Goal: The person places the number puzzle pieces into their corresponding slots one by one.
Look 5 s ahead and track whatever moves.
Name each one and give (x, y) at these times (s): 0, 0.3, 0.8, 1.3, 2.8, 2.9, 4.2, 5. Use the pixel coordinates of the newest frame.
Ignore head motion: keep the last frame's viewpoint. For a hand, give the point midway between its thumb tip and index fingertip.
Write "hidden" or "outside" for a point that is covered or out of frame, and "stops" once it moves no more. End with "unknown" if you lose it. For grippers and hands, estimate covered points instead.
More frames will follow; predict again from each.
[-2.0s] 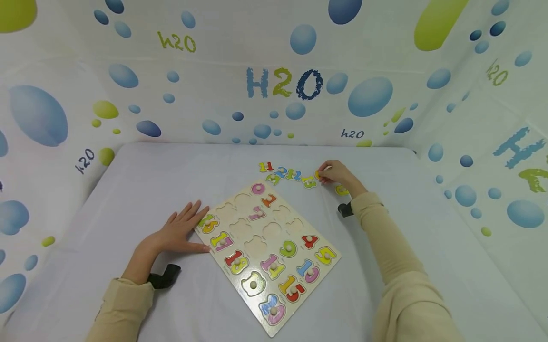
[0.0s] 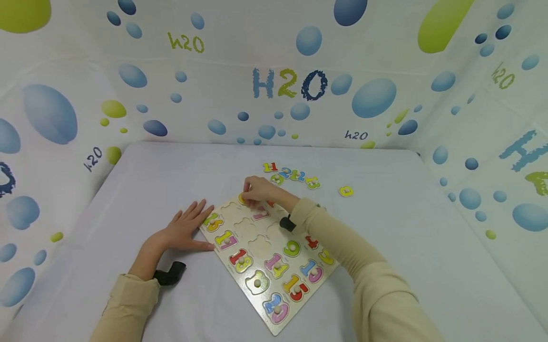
yellow number 8 puzzle piece: (346, 191) (346, 191) (346, 191) (346, 191) (345, 191) (345, 191) (272, 230) (273, 231)
right hand: (237, 196) (238, 195) (238, 197) (239, 195) (338, 190) (338, 190) (265, 228) (267, 229)

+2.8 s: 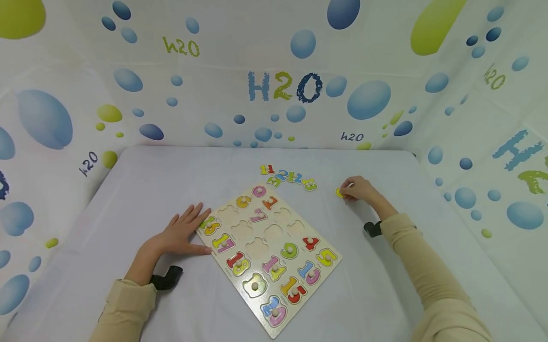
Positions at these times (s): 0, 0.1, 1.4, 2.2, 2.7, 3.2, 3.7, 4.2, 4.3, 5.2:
yellow number 8 puzzle piece: (342, 192) (342, 192) (269, 232) stops
yellow-green number 13 puzzle piece: (309, 184) (309, 184) (309, 184) (309, 184) (309, 184) (309, 184) (309, 184) (308, 188) (308, 189) (268, 223)
right hand: (335, 191) (335, 191) (262, 230) (264, 231) (264, 232) (266, 220) (303, 177) (303, 186) (303, 188) (265, 221)

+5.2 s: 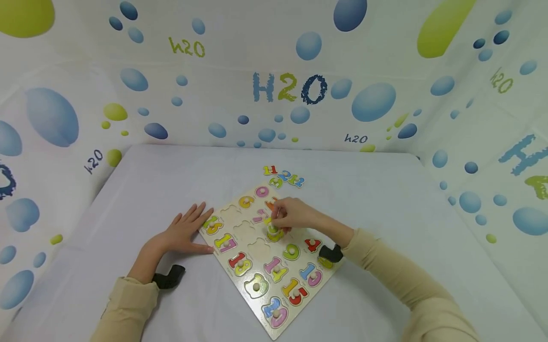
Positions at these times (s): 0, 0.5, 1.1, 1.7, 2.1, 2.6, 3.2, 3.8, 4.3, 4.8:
yellow-green number 13 puzzle piece: (271, 224) (256, 250) stops
green-blue number 12 puzzle piece: (296, 181) (296, 181) (296, 181) (296, 181) (296, 181) (296, 181) (295, 184) (293, 200) (266, 217) (242, 231)
right hand: (268, 222) (251, 246) (252, 247) (251, 248) (251, 245) (290, 177) (288, 184) (286, 198) (260, 215) (237, 228)

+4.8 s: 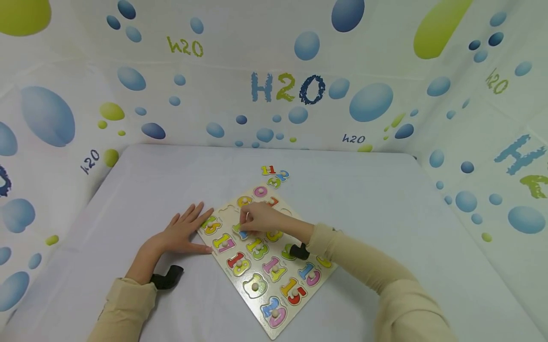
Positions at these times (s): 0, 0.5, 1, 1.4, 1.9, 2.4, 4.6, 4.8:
green number 3 puzzle piece: (274, 182) (274, 182) (274, 182) (274, 182) (274, 182) (274, 183) (297, 232) (297, 230)
right hand: (236, 228) (235, 229) (232, 230) (239, 213) (266, 176) (267, 181) (291, 230) (290, 228)

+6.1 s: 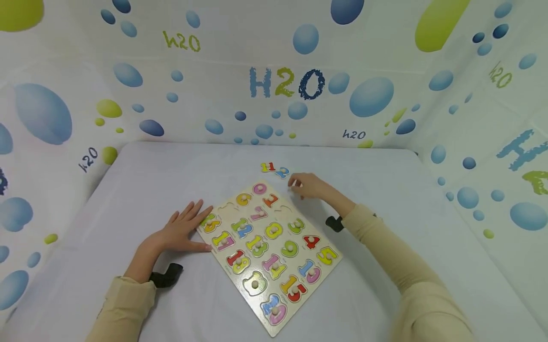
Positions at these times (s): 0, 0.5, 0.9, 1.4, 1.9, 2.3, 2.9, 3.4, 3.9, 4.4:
blue number 2 puzzle piece: (283, 172) (282, 173) (287, 180) (292, 198) (287, 213) (285, 216) stops
right hand: (284, 189) (276, 174) (279, 178) (286, 195) (282, 210) (279, 213) (274, 212) (273, 211) (274, 178) (264, 169)

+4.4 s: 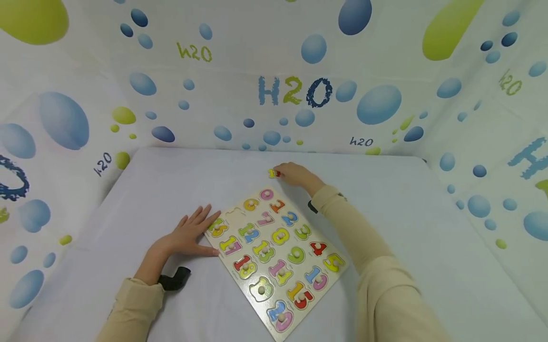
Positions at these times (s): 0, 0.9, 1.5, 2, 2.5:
yellow-red number 11 puzzle piece: (275, 173) (285, 183) (246, 212) (232, 213) hidden
right hand: (271, 175) (281, 183) (241, 210) (227, 211) unknown

